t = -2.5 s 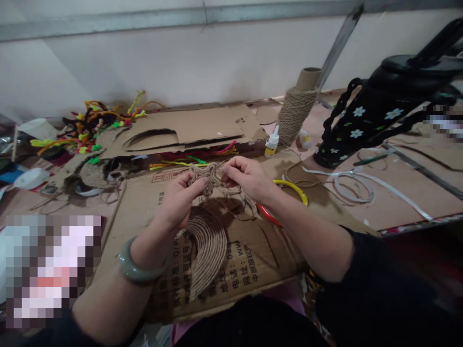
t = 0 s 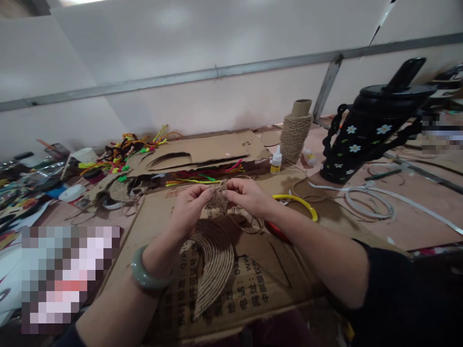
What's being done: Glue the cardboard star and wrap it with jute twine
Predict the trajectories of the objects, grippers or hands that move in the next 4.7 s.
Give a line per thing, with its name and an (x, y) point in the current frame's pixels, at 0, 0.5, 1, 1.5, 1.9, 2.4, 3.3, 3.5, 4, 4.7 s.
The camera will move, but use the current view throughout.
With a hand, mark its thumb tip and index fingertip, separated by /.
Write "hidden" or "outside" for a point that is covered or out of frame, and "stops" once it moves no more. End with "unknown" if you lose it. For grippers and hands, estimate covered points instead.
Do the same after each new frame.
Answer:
left hand: (218, 188)/(217, 192) (223, 194)/(221, 198) (222, 194)/(222, 195) (223, 197)/(224, 200) (223, 196)/(222, 198) (226, 199)/(223, 202) (224, 199)/(225, 200) (223, 195)/(221, 200) (220, 193)/(225, 192) (219, 190)/(221, 193)
right hand: (222, 193)/(223, 197) (224, 186)/(223, 187) (224, 188)/(223, 189) (225, 188)/(226, 195) (227, 186)/(219, 183) (224, 198)/(221, 194) (222, 189)/(225, 194) (227, 179)/(226, 188) (227, 183)/(230, 188) (224, 189)/(226, 195)

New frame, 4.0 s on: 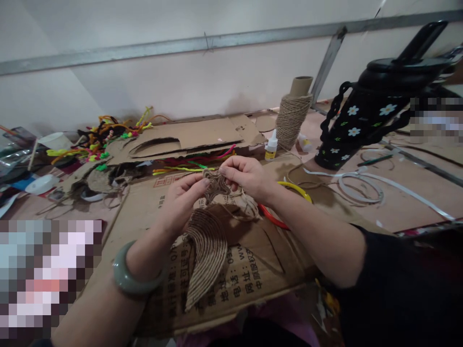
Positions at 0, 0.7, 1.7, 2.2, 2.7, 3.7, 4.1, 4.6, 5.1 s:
left hand: (211, 180)/(216, 180) (209, 178)/(212, 181) (217, 188)/(217, 188) (212, 179)/(212, 183) stops
right hand: (219, 170)/(222, 175) (215, 176)/(218, 183) (216, 179)/(217, 183) (217, 174)/(219, 179) (217, 174)/(216, 180) (219, 183)/(215, 183) (216, 183)/(215, 182) (219, 184)/(215, 184) (215, 181)/(211, 180)

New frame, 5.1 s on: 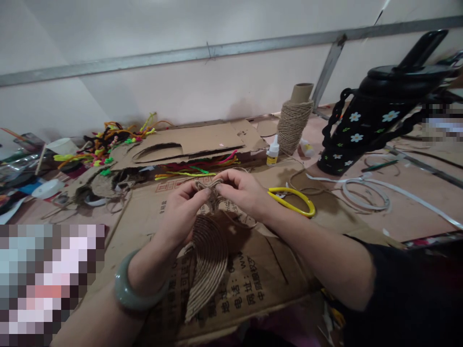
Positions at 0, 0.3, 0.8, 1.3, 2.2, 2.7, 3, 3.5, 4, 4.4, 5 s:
twine-wrapped cardboard star: (213, 194) (215, 194) (215, 193) (212, 191) (214, 186) (213, 184) (214, 178) (213, 179) (212, 181) (211, 182) (208, 183)
right hand: (217, 188)/(212, 187) (221, 188)/(217, 188) (220, 190)/(218, 190) (217, 188)/(216, 189) (219, 181)/(218, 183) (218, 186)/(218, 188) (219, 180)/(219, 180) (218, 184)/(219, 183) (216, 187)/(217, 184) (220, 183)/(220, 181) (216, 187)/(219, 188)

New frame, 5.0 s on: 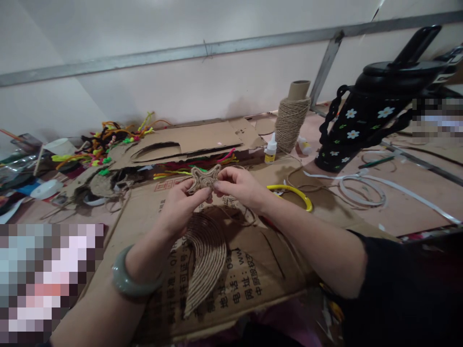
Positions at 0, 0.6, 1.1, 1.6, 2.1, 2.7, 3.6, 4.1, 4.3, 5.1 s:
twine-wrapped cardboard star: (205, 180) (209, 182) (213, 189) (212, 197) (211, 197) (208, 196) (206, 196) (207, 190) (208, 190) (206, 184)
left hand: (214, 190)/(212, 191) (210, 185)/(203, 194) (215, 190)/(213, 189) (215, 189)/(212, 191) (210, 186)/(208, 189) (208, 183)/(206, 186) (205, 180)/(204, 184) (210, 183)/(206, 186) (211, 184)/(207, 186) (209, 181)/(206, 184)
right hand: (214, 185)/(216, 185) (214, 183)/(216, 184) (214, 182)/(215, 180) (214, 189)/(214, 190) (212, 187)/(210, 188) (213, 190)/(211, 193) (214, 192)/(212, 196) (214, 185)/(210, 185) (214, 183)/(214, 188) (214, 187)/(213, 192)

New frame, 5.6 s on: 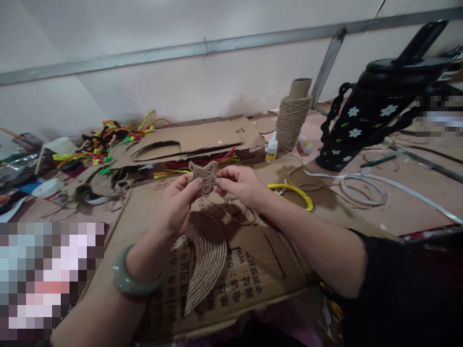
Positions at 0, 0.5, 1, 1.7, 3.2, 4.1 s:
twine-wrapped cardboard star: (206, 176) (211, 181) (213, 182) (212, 180) (211, 181) (215, 195)
left hand: (206, 179)/(205, 178) (214, 186)/(211, 187) (217, 187)/(216, 190) (216, 185)/(217, 187) (211, 184)/(208, 184) (214, 190)/(211, 193)

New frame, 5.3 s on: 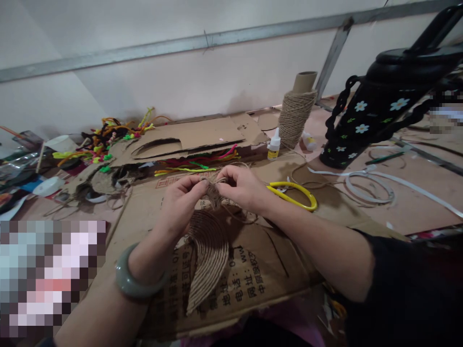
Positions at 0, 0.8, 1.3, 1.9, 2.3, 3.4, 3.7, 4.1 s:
twine-wrapped cardboard star: (213, 190) (211, 190) (211, 190) (212, 179) (213, 180) (207, 173) (206, 170) (211, 171)
left hand: (211, 182)/(210, 185) (207, 177)/(211, 178) (210, 180)/(211, 183) (211, 180)/(211, 180) (211, 179)/(210, 180) (212, 181)/(210, 183) (206, 175)/(203, 179) (214, 183)/(211, 185)
right hand: (217, 187)/(219, 188) (217, 187)/(219, 187) (216, 185)/(217, 187) (217, 178)/(217, 178) (216, 179)/(215, 179) (215, 176)/(215, 181) (216, 175)/(220, 181) (218, 171)/(219, 173)

